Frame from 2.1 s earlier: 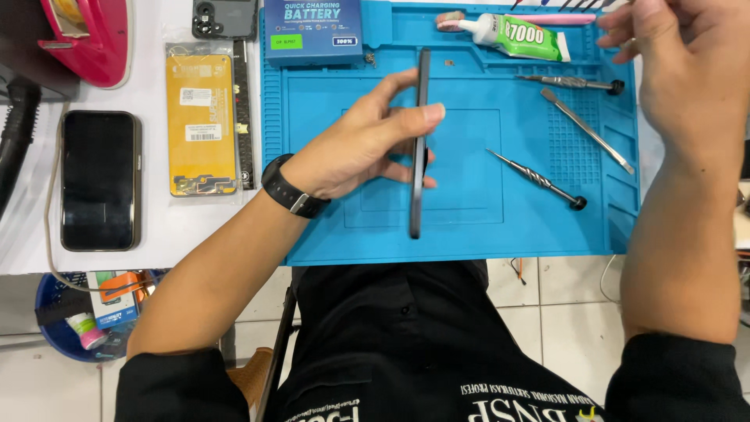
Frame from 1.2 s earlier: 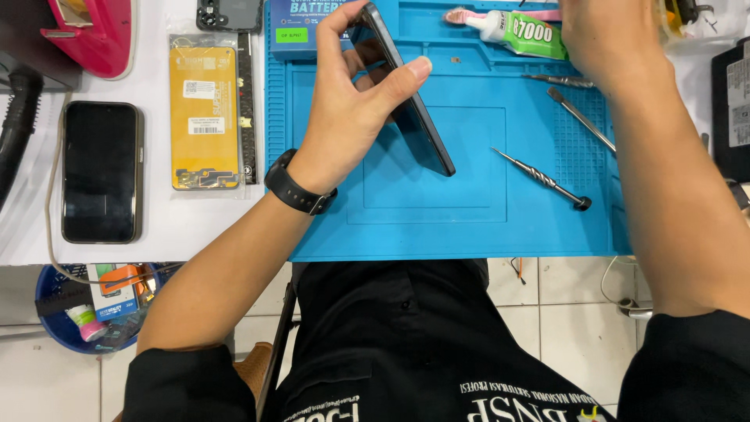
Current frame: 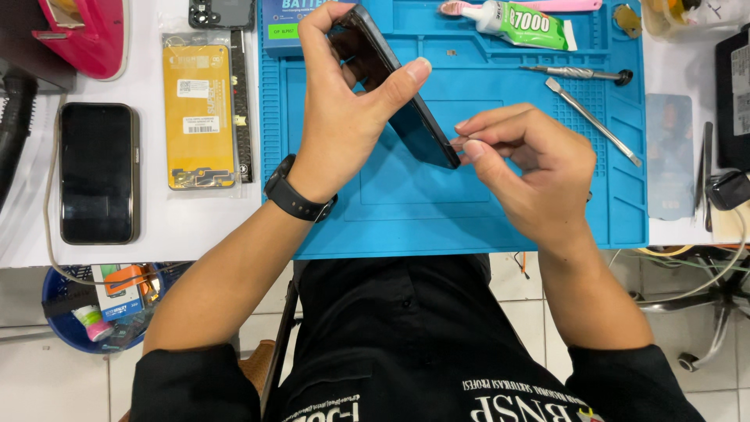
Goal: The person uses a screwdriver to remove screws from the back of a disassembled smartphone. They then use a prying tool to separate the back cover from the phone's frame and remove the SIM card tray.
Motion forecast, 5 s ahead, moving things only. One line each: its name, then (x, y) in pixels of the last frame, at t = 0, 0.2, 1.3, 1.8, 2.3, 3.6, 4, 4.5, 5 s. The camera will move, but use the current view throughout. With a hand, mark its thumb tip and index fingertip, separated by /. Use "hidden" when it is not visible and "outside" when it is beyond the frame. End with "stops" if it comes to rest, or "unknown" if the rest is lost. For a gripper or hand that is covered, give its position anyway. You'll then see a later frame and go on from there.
black smartphone with cracked screen: (400, 88) (400, 89) (399, 90) (401, 93) (372, 109) (406, 113) stops
blue-headed ejector pin: (458, 143) (458, 144) (514, 122) (519, 99) stops
left hand: (420, 70)/(356, 16) (419, 70)/(356, 19) (421, 73)/(350, 22) (426, 76)/(352, 29) (425, 86)/(340, 25) (456, 97)/(404, 29) (457, 97)/(408, 26) (460, 96)/(410, 28) (456, 90)/(407, 24)
right hand: (469, 140)/(475, 145) (464, 141)/(473, 143) (516, 118)/(525, 119) (528, 97)/(528, 79) (426, 178)/(425, 172) (426, 182)/(430, 174) (422, 178)/(428, 178) (422, 179)/(431, 178) (429, 176)/(427, 175)

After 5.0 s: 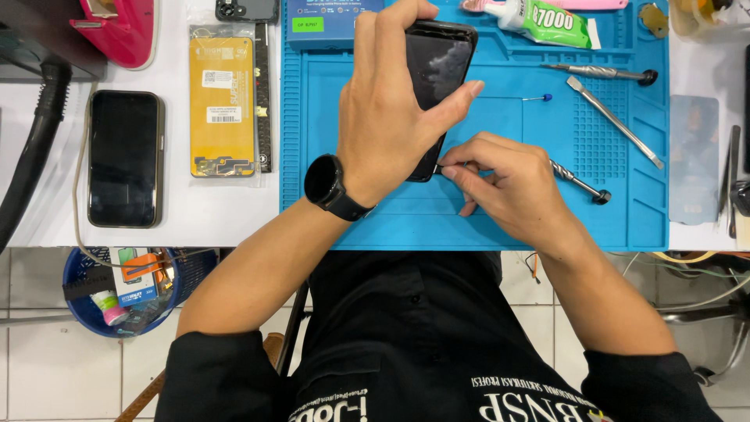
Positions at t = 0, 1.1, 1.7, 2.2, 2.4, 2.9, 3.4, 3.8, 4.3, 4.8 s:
black smartphone with cracked screen: (429, 101) (421, 100) (407, 105) (403, 104) (403, 105) (404, 105) (399, 104) (393, 103) stops
SIM card tray: (439, 169) (447, 169) (474, 118) (462, 73) stops
small nano SIM card: hidden (451, 189) (451, 189) (451, 189) (451, 189) (451, 189) (463, 144) (474, 103) (469, 88) (464, 73)
left hand: (477, 83)/(431, 16) (471, 79)/(421, 17) (458, 83)/(403, 24) (452, 82)/(396, 25) (452, 84)/(396, 25) (455, 79)/(395, 25) (454, 76)/(392, 25) (446, 73)/(382, 25) stops
right hand: (445, 170)/(444, 169) (459, 171)/(455, 165) (488, 120)/(492, 122) (476, 71)/(474, 73) (475, 71)/(470, 68) (462, 190)/(461, 180) (455, 196)/(461, 190) (475, 102)/(484, 98) (461, 76)/(461, 75) (475, 91)/(466, 80)

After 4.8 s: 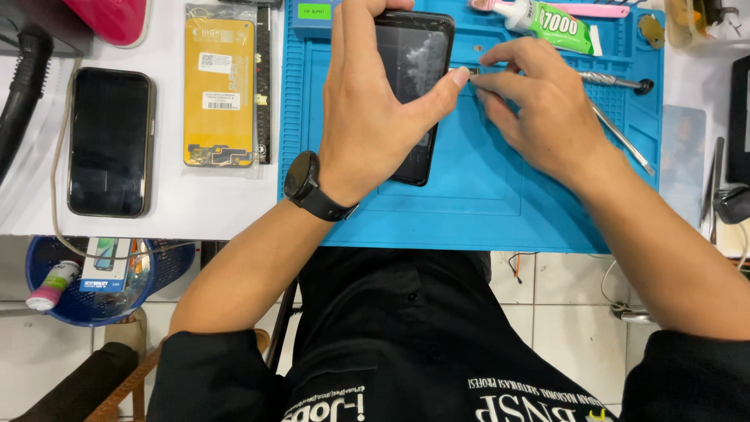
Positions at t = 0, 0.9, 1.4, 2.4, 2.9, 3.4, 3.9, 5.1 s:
black smartphone with cracked screen: (408, 97) (396, 98) (402, 98) (383, 86) (388, 89) (388, 88) (394, 92) (410, 109)
left hand: (460, 70)/(404, 15) (445, 75)/(391, 4) (449, 70)/(397, 5) (419, 36)/outside (428, 44)/outside (430, 42)/(378, 1) (442, 55)/(386, 2) (469, 80)/(419, 23)
right hand: (483, 90)/(475, 78) (474, 88)/(464, 77) (467, 90)/(462, 80) (432, 165)/(411, 107) (431, 167)/(408, 116) (428, 161)/(413, 131) (433, 157)/(424, 145) (443, 141)/(433, 117)

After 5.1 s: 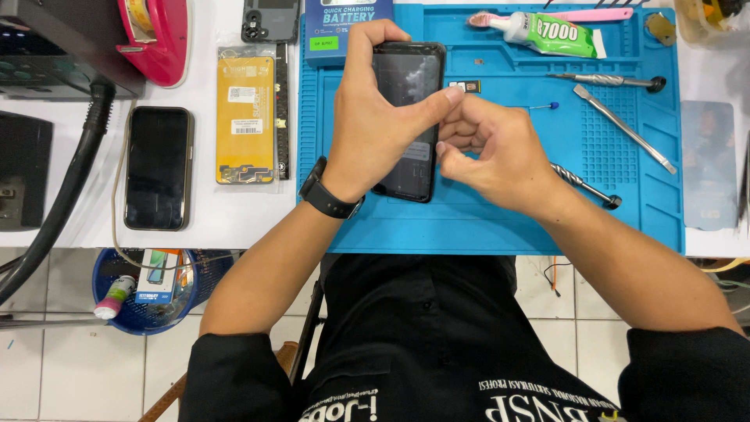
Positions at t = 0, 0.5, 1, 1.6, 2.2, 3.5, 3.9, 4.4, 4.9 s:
black smartphone with cracked screen: (405, 122) (412, 130) (413, 136) (418, 139) (427, 146) (446, 172) (446, 173) (461, 70) (397, 71)
left hand: (454, 92)/(404, 46) (462, 102)/(417, 55) (444, 90)/(420, 61) (454, 94)/(432, 66) (466, 109)/(442, 81) (504, 170)/(534, 99) (496, 176)/(538, 107) (478, 109)/outside (409, 54)/(340, 13)
right hand: (442, 149)/(430, 128) (453, 145)/(438, 143) (451, 140)/(442, 119) (456, 131)/(454, 129) (470, 116)/(466, 100) (536, 164)/(514, 146) (521, 154)/(525, 155) (561, 66)/(563, 45) (462, 131)/(459, 92)

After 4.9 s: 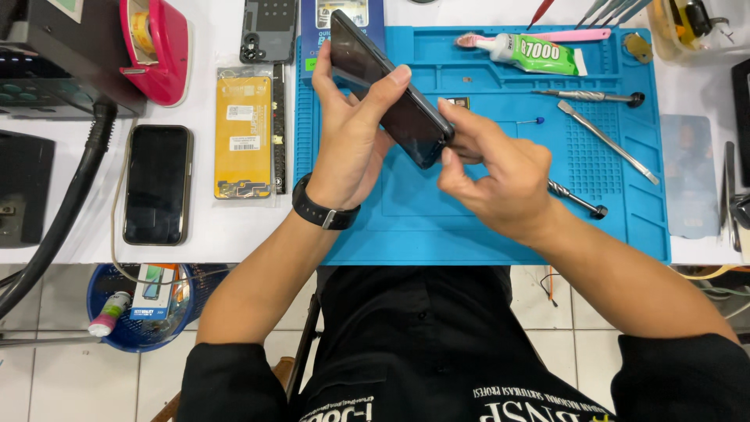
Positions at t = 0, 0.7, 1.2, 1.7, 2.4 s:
black smartphone with cracked screen: (390, 90) (386, 96) (382, 93) (385, 95) (380, 104)
left hand: (401, 75)/(336, 36) (398, 85)/(336, 44) (394, 84)/(336, 41) (399, 87)/(343, 36) (368, 77)/(383, 91)
right hand: (453, 146)/(449, 110) (454, 153)/(444, 141) (448, 155)/(433, 137) (445, 166)/(432, 140) (430, 174)/(429, 148)

